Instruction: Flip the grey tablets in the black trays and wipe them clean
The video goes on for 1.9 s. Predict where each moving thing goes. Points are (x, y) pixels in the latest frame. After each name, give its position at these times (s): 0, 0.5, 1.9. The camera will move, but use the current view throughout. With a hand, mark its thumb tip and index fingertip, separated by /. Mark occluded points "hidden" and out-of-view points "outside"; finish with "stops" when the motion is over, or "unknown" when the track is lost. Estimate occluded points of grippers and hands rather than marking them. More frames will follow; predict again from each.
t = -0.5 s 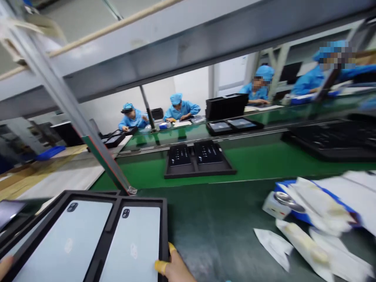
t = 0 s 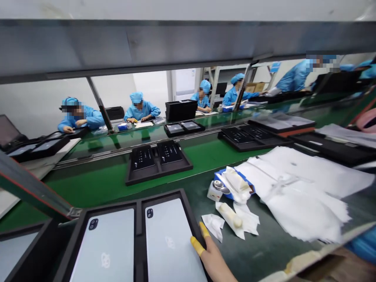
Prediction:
black foam tray: (140, 243) (141, 255) (144, 241)
grey tablet: (106, 251) (109, 263) (111, 246)
grey tablet: (172, 243) (172, 245) (191, 231)
right hand: (190, 236)/(199, 222) (160, 260)/(154, 233) (189, 209)/(187, 209)

